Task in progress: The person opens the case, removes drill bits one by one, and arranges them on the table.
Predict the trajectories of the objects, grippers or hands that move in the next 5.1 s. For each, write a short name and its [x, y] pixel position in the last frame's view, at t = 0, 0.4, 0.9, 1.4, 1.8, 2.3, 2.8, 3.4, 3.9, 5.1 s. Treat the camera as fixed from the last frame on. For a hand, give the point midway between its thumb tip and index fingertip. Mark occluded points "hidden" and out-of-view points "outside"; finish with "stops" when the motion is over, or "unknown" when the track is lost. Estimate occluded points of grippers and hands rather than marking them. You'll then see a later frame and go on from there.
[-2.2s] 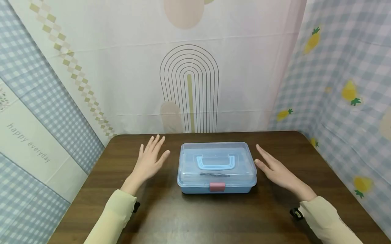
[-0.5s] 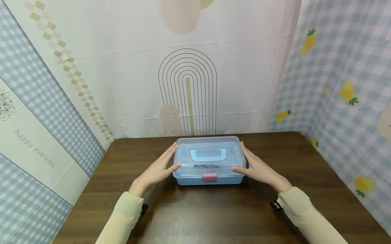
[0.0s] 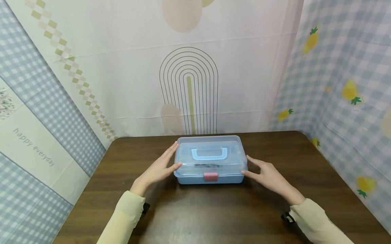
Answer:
right hand: [245, 163] [250, 175] [239, 184] [230, 184] [223, 183] [217, 180] stops

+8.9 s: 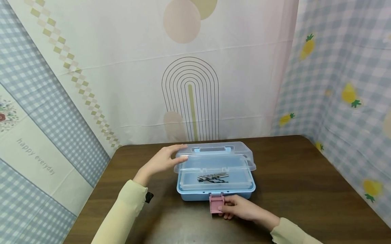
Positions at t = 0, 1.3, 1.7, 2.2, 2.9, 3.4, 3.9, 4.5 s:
left hand: [189, 152] [188, 130] [183, 126] [187, 123] [182, 121] [182, 125] [185, 130] [186, 135]

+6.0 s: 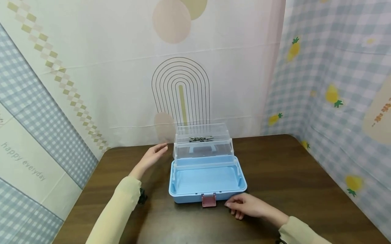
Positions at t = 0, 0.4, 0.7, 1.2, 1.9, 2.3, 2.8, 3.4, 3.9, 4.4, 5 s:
left hand: [169, 146] [168, 153] [173, 163] [176, 173] [179, 175] stops
right hand: [227, 206] [248, 194] [248, 178] [239, 174] [236, 177] [237, 176] [238, 172] [231, 139] [217, 131] [210, 134] [210, 139]

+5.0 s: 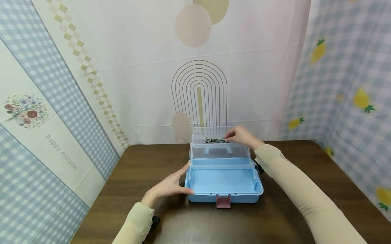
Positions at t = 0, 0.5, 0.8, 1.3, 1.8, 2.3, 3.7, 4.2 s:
thin metal drill bit: hidden [217, 140] [216, 139] [215, 140] [225, 134] [245, 121] [272, 138] [274, 150]
right hand: [226, 139] [224, 140] [222, 140] [223, 139] [232, 133] [251, 121] [278, 137] [280, 150]

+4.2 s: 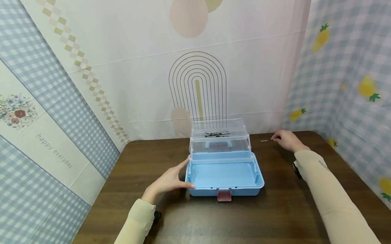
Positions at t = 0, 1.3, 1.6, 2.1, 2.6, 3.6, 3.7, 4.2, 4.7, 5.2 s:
thin metal drill bit: [267, 140] [272, 148] [272, 148] [272, 149] [272, 149] [272, 149] [272, 149] [272, 149] hidden hidden
right hand: [274, 140] [279, 148] [279, 148] [280, 148] [277, 143] [257, 116] [255, 114] [249, 111] [235, 116] [226, 119]

